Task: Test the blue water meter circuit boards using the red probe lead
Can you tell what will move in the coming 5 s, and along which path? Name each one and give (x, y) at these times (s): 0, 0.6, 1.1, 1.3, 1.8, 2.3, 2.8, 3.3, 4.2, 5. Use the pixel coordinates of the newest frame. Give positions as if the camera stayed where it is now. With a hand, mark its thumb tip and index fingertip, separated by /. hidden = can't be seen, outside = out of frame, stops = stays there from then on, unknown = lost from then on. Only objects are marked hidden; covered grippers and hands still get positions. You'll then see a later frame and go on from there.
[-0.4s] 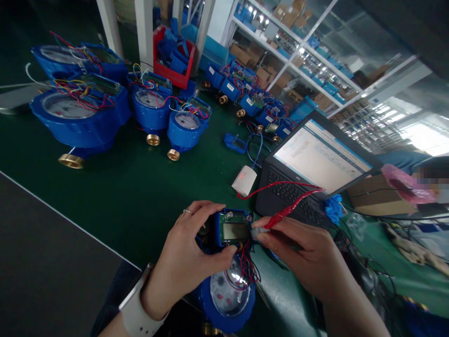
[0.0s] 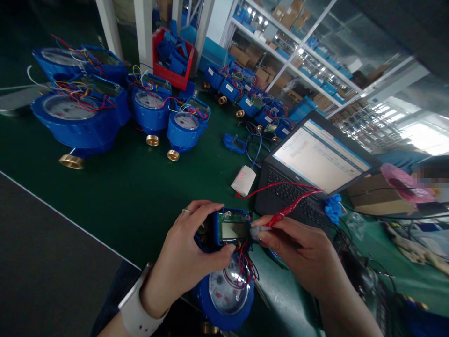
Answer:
red probe lead: (289, 208) (295, 211) (292, 210) (292, 210) (292, 212) (292, 213) (291, 212) (293, 213) (297, 216) (294, 214)
right hand: (260, 233)/(253, 229) (269, 231)/(263, 226) (265, 231)/(259, 226) (265, 231)/(256, 228) (265, 230)/(257, 227) (265, 231)/(257, 227) (263, 231)/(255, 227) (263, 231)/(257, 227) (265, 236)/(259, 230) (264, 231)/(258, 226)

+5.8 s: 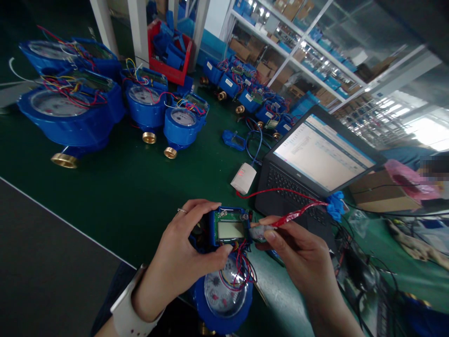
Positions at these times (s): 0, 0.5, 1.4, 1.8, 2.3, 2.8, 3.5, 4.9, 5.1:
red probe lead: (295, 214) (295, 215) (297, 217) (299, 220) (296, 216) (295, 216) (308, 216) (286, 203) (283, 201)
right hand: (264, 230)/(257, 226) (263, 234)/(257, 228) (263, 235)/(260, 226) (264, 235)/(259, 228) (263, 234)/(257, 227) (263, 233)/(256, 226) (274, 235)/(266, 229) (255, 231)/(250, 226) (253, 230)/(248, 228)

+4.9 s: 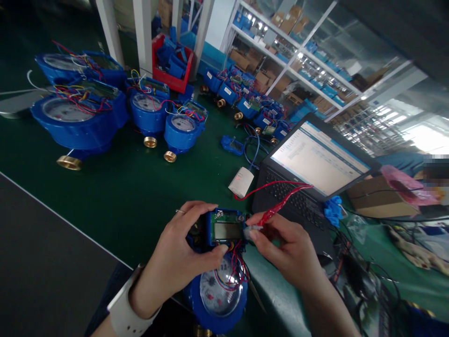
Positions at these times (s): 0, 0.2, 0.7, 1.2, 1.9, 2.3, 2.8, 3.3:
red probe lead: (279, 205) (277, 203) (279, 205) (309, 214) (288, 211) (283, 208) (287, 212) (319, 225)
right hand: (250, 232)/(245, 228) (248, 232)/(244, 229) (249, 231)/(242, 231) (269, 227)/(259, 229) (254, 229)/(246, 231) (252, 230)/(244, 231) (254, 229)/(245, 232) (280, 233)/(270, 233)

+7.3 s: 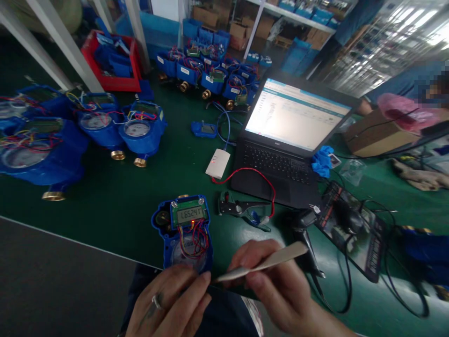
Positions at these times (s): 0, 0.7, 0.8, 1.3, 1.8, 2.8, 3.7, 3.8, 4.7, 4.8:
metal tweezers: (262, 263) (239, 202) (238, 201) (241, 201) (240, 200) (246, 200) (242, 199) (247, 199) stops
left hand: (197, 293)/(206, 277) (191, 254)/(152, 220) (191, 254)/(152, 220) (193, 254)/(154, 219) stops
right hand: (249, 273)/(245, 264) (221, 209)/(219, 210) (220, 209)/(218, 210) (221, 207)/(220, 207) (221, 214)/(216, 216) (223, 209)/(217, 211) (217, 214)/(213, 215) (218, 210)/(216, 209) (223, 211)/(218, 211) (224, 213)/(217, 210)

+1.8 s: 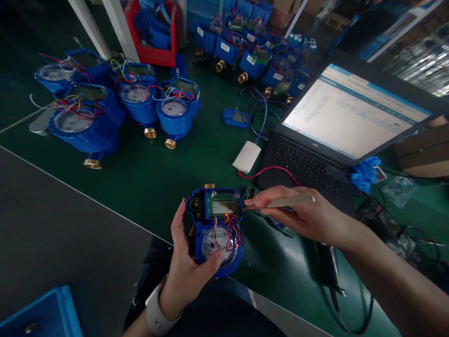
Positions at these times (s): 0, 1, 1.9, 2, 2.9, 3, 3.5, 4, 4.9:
metal tweezers: (282, 202) (286, 203) (281, 201) (286, 203) (287, 202) (289, 205) (281, 193) (283, 203) (304, 203)
right hand: (266, 214)/(257, 215) (264, 209)/(257, 209) (258, 213)/(251, 212) (257, 208)/(253, 206) (262, 211)/(256, 209) (263, 213)/(256, 209) (257, 207)/(254, 207) (259, 213)/(251, 212) (288, 212)/(270, 210)

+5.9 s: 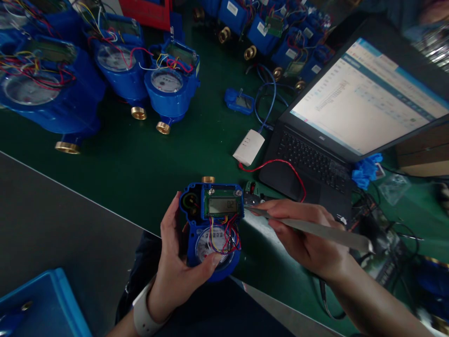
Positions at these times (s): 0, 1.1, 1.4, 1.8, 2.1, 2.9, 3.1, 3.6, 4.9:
blue water meter with open circuit board: (213, 229) (214, 230) (213, 230) (213, 230) (213, 230) (213, 245) stops
metal tweezers: (309, 227) (279, 268) (316, 245) (314, 227) (308, 221) (294, 196) (284, 196) (269, 183) (272, 187)
dark green plier-like tool: (257, 199) (257, 199) (257, 199) (257, 199) (257, 199) (257, 199) (257, 199) (260, 199) outside
left hand: (218, 251)/(179, 199) (216, 250)/(180, 201) (215, 248)/(180, 201) (216, 248)/(180, 200) (215, 249)/(179, 202) (268, 210)/(274, 187) (265, 206)/(273, 189) (260, 207)/(258, 205) (253, 204)/(260, 208)
right hand: (268, 224)/(266, 216) (258, 246)/(253, 245) (276, 232)/(279, 226) (275, 225)/(277, 216) (269, 220)/(268, 210) (269, 210)/(264, 209) (266, 212)/(263, 206) (267, 224)/(272, 202) (412, 264)/outside

